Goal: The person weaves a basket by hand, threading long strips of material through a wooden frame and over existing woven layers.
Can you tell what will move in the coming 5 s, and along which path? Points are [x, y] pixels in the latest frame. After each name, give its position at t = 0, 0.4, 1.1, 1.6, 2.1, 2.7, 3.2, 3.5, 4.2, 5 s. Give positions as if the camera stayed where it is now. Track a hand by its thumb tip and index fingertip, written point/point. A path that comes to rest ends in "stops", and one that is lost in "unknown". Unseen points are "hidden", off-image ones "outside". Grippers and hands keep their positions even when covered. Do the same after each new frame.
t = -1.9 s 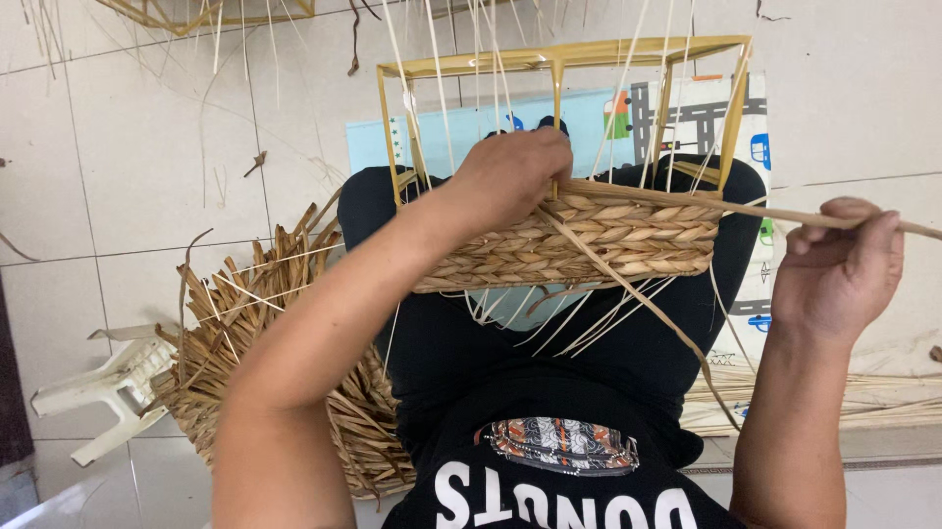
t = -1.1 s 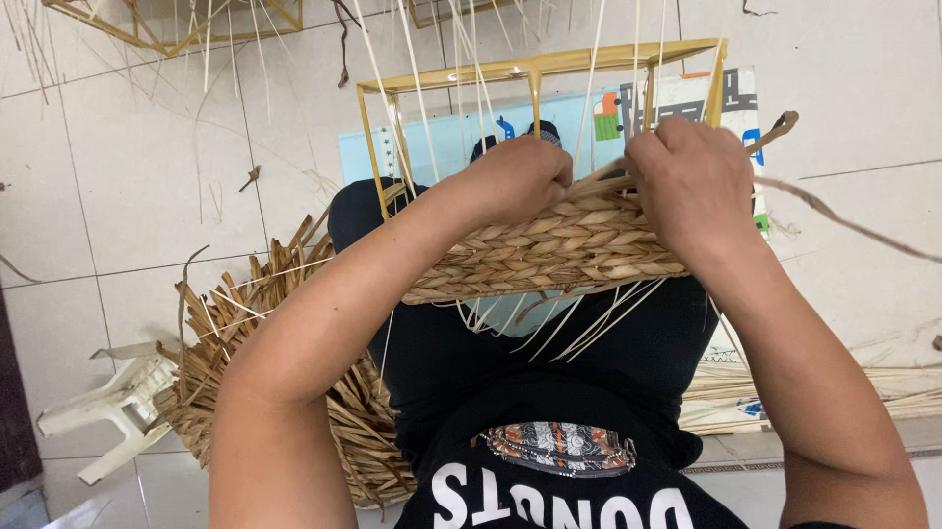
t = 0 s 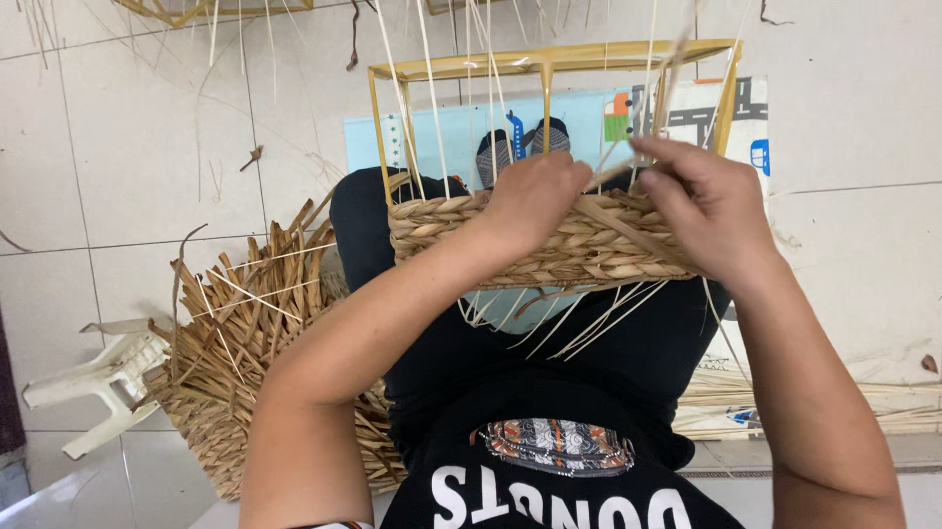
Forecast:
woven basket with yellow frame: [552, 206] [541, 196] [518, 203] [521, 202] [524, 203] [517, 202] [519, 202] [517, 200] [536, 173] [548, 152]
dried brown weaving strip: [655, 125] [697, 149] [575, 218] [610, 233] [646, 250] [598, 219] [674, 115] [699, 110] [625, 243] [603, 215]
dried brown weaving strip: [626, 232] [612, 217] [755, 238] [703, 119] [676, 148] [640, 174] [596, 194] [624, 217] hidden hidden
left hand: [570, 186]/[573, 183] [568, 171]/[555, 169] [555, 175]/[557, 171] [564, 198]/[554, 192] [573, 182]/[574, 176] [570, 157]/[567, 148] [593, 183]/[588, 178] [585, 179]/[582, 166] [596, 171]/[597, 169] [249, 366]/[244, 379]
right hand: [647, 179]/[642, 133] [635, 199]/[649, 198] [615, 256]/[633, 231] [580, 175]/[575, 159] [686, 169]/[741, 81] [634, 197]/[647, 190] [614, 172]/[619, 166] [605, 167]/[598, 167] [683, 174]/[700, 180] [670, 175]/[673, 175]

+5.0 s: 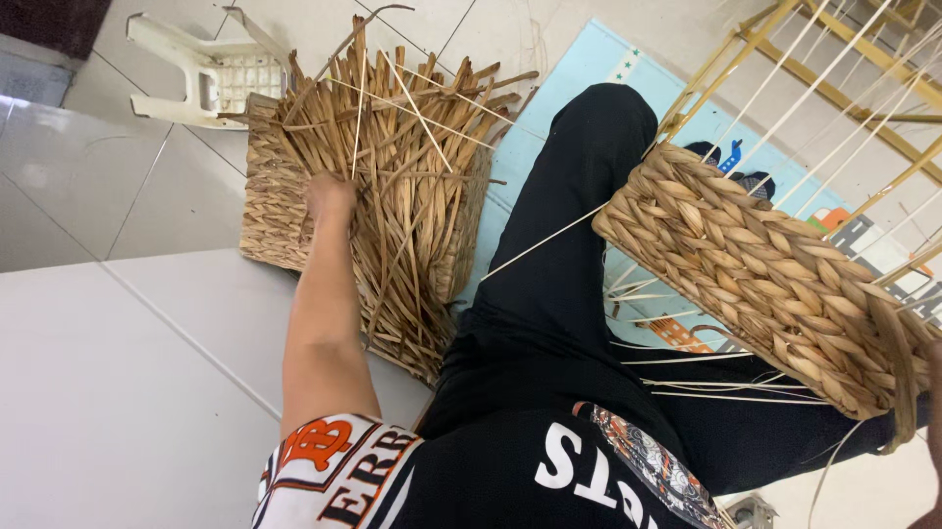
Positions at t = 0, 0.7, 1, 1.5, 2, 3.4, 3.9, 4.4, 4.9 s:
woven basket with yellow frame: [795, 235] [810, 242] [810, 242] [833, 277] [786, 271] [768, 267] [761, 266] [782, 266] [788, 271]
dried brown weaving strip: [898, 367] [898, 367] [898, 367] [892, 394] [887, 417] outside outside outside hidden
long dried brown weaving strip: hidden [556, 183] [721, 269] outside outside outside [935, 461] outside outside
left hand: [356, 180]/[343, 186] [597, 248]/[597, 234] [594, 179]/[600, 167] [922, 357]/[917, 348] [883, 329]/[875, 325] [914, 335]/[900, 324] [901, 337]/[909, 330] outside/[941, 327] [928, 373]/[937, 362]
right hand: [912, 356]/[905, 355] [635, 323]/[635, 300] [852, 382]/[852, 362] outside outside/[940, 358] outside/[930, 361] outside outside outside

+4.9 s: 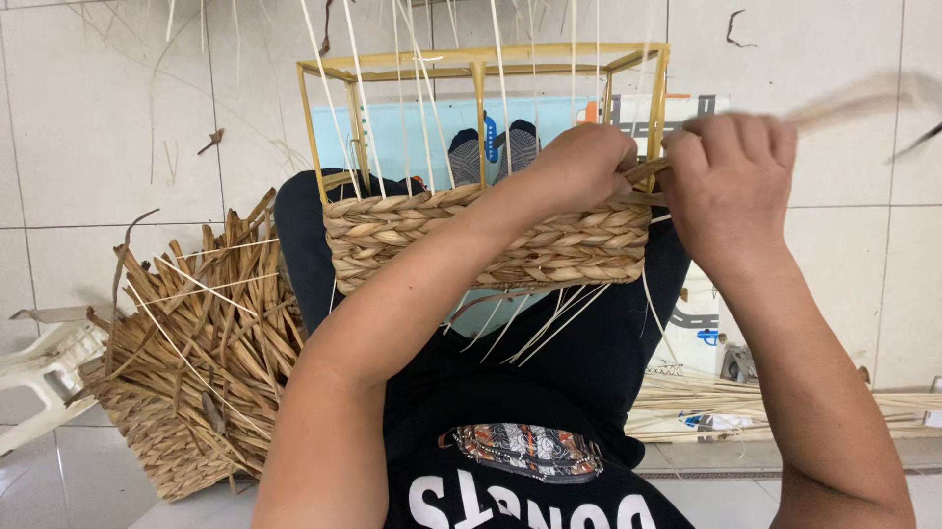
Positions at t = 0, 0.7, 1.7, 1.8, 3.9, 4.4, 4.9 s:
long dried brown weaving strip: [780, 125] [769, 170] [677, 190] [675, 183] hidden hidden hidden
thin white reed stick: [208, 287] [208, 287] [208, 287] [208, 287] [208, 287] [208, 287] [167, 275]
left hand: [624, 195]/[625, 182] [632, 180]/[632, 171] [644, 190]/[636, 170] [653, 193]/[642, 174] [191, 382]/[187, 392] [196, 319]/[204, 332] [215, 289]/[217, 282]
right hand: [672, 168]/[679, 159] [709, 180]/[681, 181] [669, 193]/[682, 201] [671, 178]/[697, 176] unknown

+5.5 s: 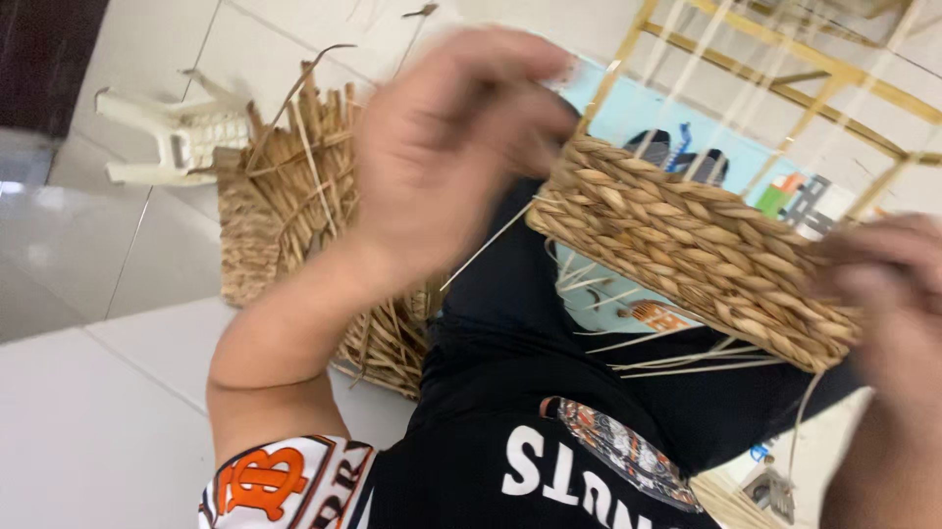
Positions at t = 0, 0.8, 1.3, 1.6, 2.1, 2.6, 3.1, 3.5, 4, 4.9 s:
woven basket with yellow frame: [729, 206] [729, 206] [730, 217] [728, 219] [725, 216] [714, 213] [731, 215] [732, 215] [714, 212] [702, 212]
long dried brown weaving strip: hidden outside [940, 399] [930, 440] [906, 374] [900, 367] outside [702, 317] [618, 317] [699, 316]
thin white reed stick: [534, 155] outside outside outside outside outside hidden hidden hidden hidden
left hand: [529, 102]/[544, 84] outside [891, 329]/[906, 331] [889, 320]/[897, 330] outside/[926, 260] [931, 276]/[926, 253] [906, 300]/[877, 278] [885, 288]/[887, 281] [879, 288]/[870, 286] [836, 270]/[835, 274]
right hand: [768, 304]/[778, 259] outside outside outside [915, 332]/[915, 329] outside/[935, 303] [919, 338]/[934, 333] [901, 355]/[927, 340] [895, 307]/[895, 302] [884, 297]/[880, 293]

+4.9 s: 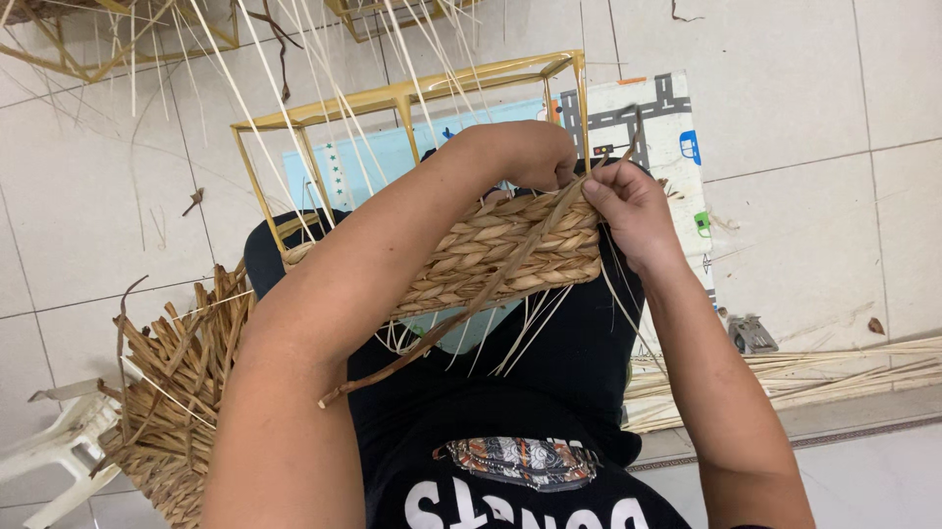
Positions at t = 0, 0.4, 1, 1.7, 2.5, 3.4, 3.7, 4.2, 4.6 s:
long dried brown weaving strip: [478, 301] [482, 299] [485, 321] [502, 313] [557, 228] [513, 271] [526, 263] [464, 87] [380, 156]
left hand: [546, 190]/[553, 190] [542, 200]/[569, 187] [561, 177]/[557, 167] [568, 198]/[575, 192] [515, 297]/[501, 293] [545, 181]/[545, 170] [550, 216]/[540, 219] [548, 158]/[557, 162] [536, 174]/[533, 147]
right hand: [588, 184]/[586, 182] [584, 185]/[581, 184] [583, 183]/[580, 182] [586, 191]/[581, 189] [583, 192]/[581, 193] [582, 194]/[585, 175] [581, 182]/[584, 174] [580, 180]/[582, 175] [563, 187]/[556, 180]

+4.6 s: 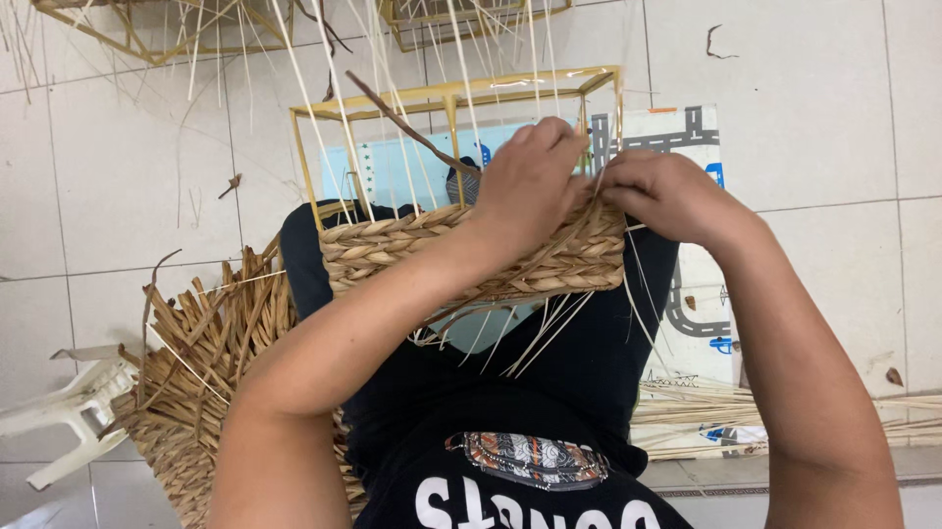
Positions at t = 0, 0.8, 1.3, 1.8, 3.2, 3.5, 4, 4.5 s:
long dried brown weaving strip: [434, 147] [407, 180] [395, 173] [526, 276] hidden hidden hidden hidden
left hand: [583, 178]/[583, 153] [540, 203]/[544, 196] [543, 192]/[547, 179] [571, 194]/[562, 187] [509, 205]/[512, 187] [398, 172]/[409, 139] [550, 172]/[548, 168] [502, 204]/[501, 196]
right hand: [604, 195]/[597, 188] [594, 166]/[593, 179] [574, 195]/[578, 191] [593, 192]/[598, 190] [559, 178]/[572, 171] [550, 193]/[554, 191] [563, 191]/[566, 190] [547, 190]/[546, 185]

